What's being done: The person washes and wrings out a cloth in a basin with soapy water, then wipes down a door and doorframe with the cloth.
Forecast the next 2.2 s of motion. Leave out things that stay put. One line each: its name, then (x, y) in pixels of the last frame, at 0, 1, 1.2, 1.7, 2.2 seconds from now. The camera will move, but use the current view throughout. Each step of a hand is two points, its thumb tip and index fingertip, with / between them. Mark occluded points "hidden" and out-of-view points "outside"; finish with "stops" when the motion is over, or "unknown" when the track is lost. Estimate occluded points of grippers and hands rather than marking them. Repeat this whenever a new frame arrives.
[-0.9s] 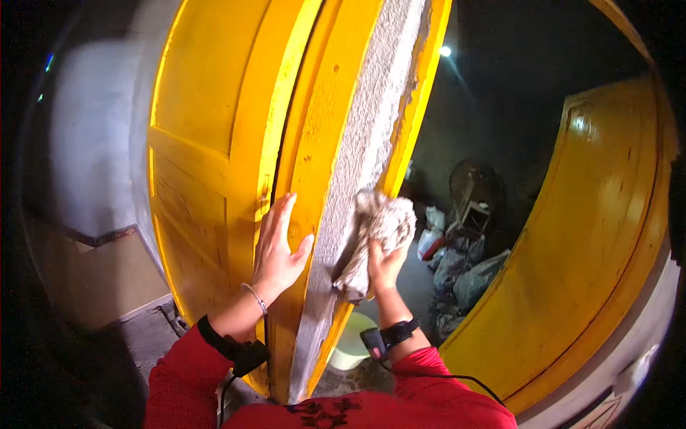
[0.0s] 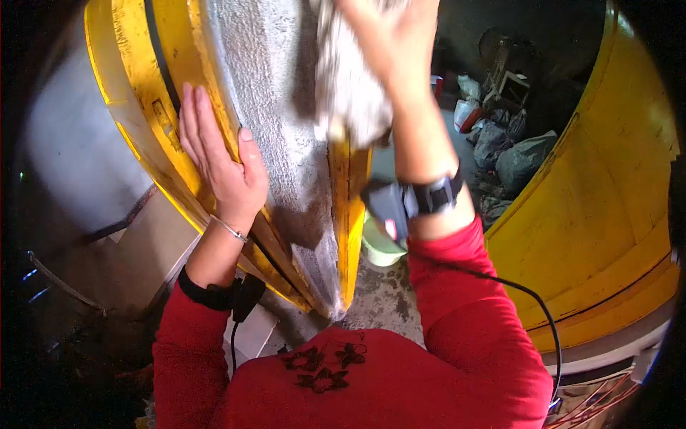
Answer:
off-white cleaning cloth: (352, 75) (375, 30) (377, 114) hidden hidden
right hand: (336, 17)/outside outside (366, 108)/(383, 83) unknown

